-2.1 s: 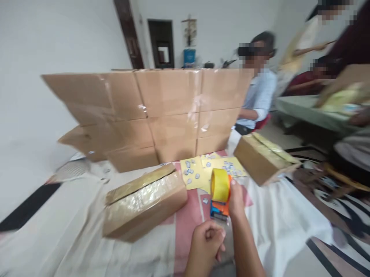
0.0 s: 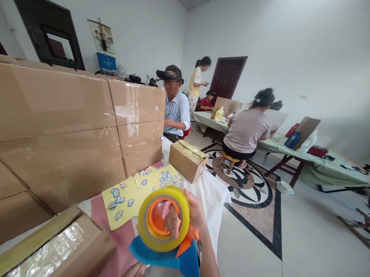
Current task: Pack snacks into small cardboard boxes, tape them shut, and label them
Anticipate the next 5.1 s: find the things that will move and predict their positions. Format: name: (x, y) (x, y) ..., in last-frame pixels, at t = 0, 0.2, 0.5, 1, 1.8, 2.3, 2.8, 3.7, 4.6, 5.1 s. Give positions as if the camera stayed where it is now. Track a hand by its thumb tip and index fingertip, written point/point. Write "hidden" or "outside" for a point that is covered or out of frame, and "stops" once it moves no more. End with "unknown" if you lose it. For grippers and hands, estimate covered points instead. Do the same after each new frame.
orange and blue tape dispenser with yellow tape: (164, 229) (174, 199) (171, 203) (175, 202) (170, 201) stops
small cardboard box with taped flaps: (55, 250) (55, 250) (55, 250) (55, 250) (55, 250) outside outside outside outside outside
right hand: (181, 188)/(170, 207) (180, 183)/(176, 182) (172, 188)/(170, 185) (171, 202)/(172, 187) outside outside outside (13, 263)/(15, 263) (24, 261)/(39, 233) (124, 168)/(127, 169)

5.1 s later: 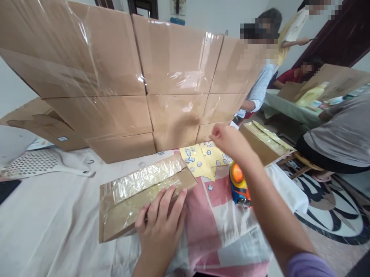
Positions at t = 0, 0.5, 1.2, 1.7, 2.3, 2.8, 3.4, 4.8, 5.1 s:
small cardboard box with taped flaps: (145, 196) (145, 196) (146, 196) (148, 195) (141, 191) (136, 186) (140, 184) (143, 185) (143, 185)
small blue and white label sticker: hidden hidden hidden hidden (204, 162) (197, 172) (178, 184) (174, 187) (174, 187)
left hand: (180, 204)/(183, 190) (179, 203)/(183, 191) (180, 203)/(183, 191) (182, 208)/(186, 193) (168, 205)/(174, 195) (149, 208)/(155, 204) (146, 213)/(149, 203) stops

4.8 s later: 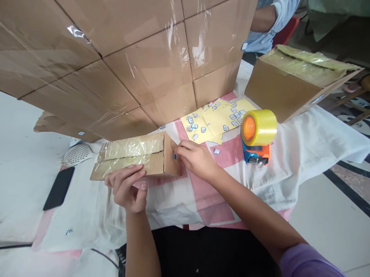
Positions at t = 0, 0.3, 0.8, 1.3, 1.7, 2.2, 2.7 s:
small cardboard box with taped flaps: (138, 158) (138, 158) (137, 157) (136, 157) (136, 157) (130, 159) (126, 162)
left hand: (145, 182)/(145, 174) (145, 181)/(145, 173) (148, 180)/(147, 172) (147, 176)/(146, 171) stops
right hand: (183, 152)/(176, 155) (180, 153)/(175, 155) (177, 155)/(174, 154) (178, 160)/(170, 155) (178, 165)/(171, 152) (177, 171)/(172, 150) (177, 163)/(169, 156)

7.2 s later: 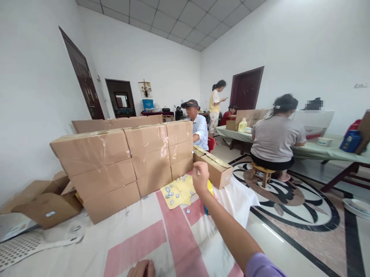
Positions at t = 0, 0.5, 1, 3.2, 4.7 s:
small cardboard box with tabbed flaps: (43, 205) (43, 205) (43, 205) (119, 230) (113, 239)
bunch of white and brown snack packets: hidden hidden hidden outside (115, 232)
right hand: (194, 167)/(191, 166) (147, 206)/(150, 214) (87, 251)/(90, 260) (138, 243)/(136, 223) (145, 232)/(144, 205)

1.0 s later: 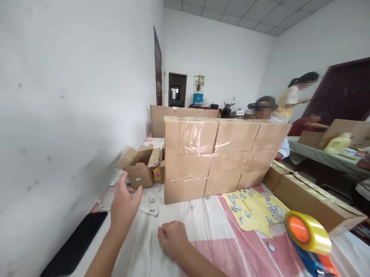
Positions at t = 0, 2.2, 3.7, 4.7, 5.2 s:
orange and blue tape dispenser with yellow tape: (309, 245) (309, 245) (309, 245) (309, 245) (300, 232)
small cardboard box with tabbed flaps: (139, 168) (201, 234) (196, 238) (233, 241) (232, 242)
bunch of white and brown snack packets: hidden (120, 159) (201, 238) hidden hidden
left hand: (139, 187)/(126, 173) (107, 166)/(110, 165) outside/(160, 253) (206, 239)/(215, 205) (249, 259)/(223, 221)
right hand: (162, 231)/(163, 240) (227, 268)/(215, 233) (230, 256)/(224, 216) (256, 246)/(251, 208) (310, 224)/(306, 209)

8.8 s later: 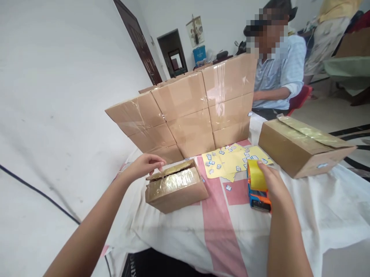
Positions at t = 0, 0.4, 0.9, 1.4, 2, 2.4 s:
orange and blue tape dispenser with yellow tape: (258, 185) (258, 185) (257, 186) (256, 185) (247, 183) (247, 183)
strip of clear tape: hidden hidden hidden (171, 187) (178, 209) (186, 189)
left hand: (166, 168)/(166, 170) (171, 174)/(170, 176) (166, 174)/(155, 163) (167, 181)/(157, 171) (176, 212)/(162, 183) (169, 172)/(169, 171)
right hand: (256, 162)/(252, 166) (256, 161)/(252, 166) (256, 161)/(251, 166) (255, 163)/(257, 173) (183, 202)/(181, 209) (197, 188)/(195, 193)

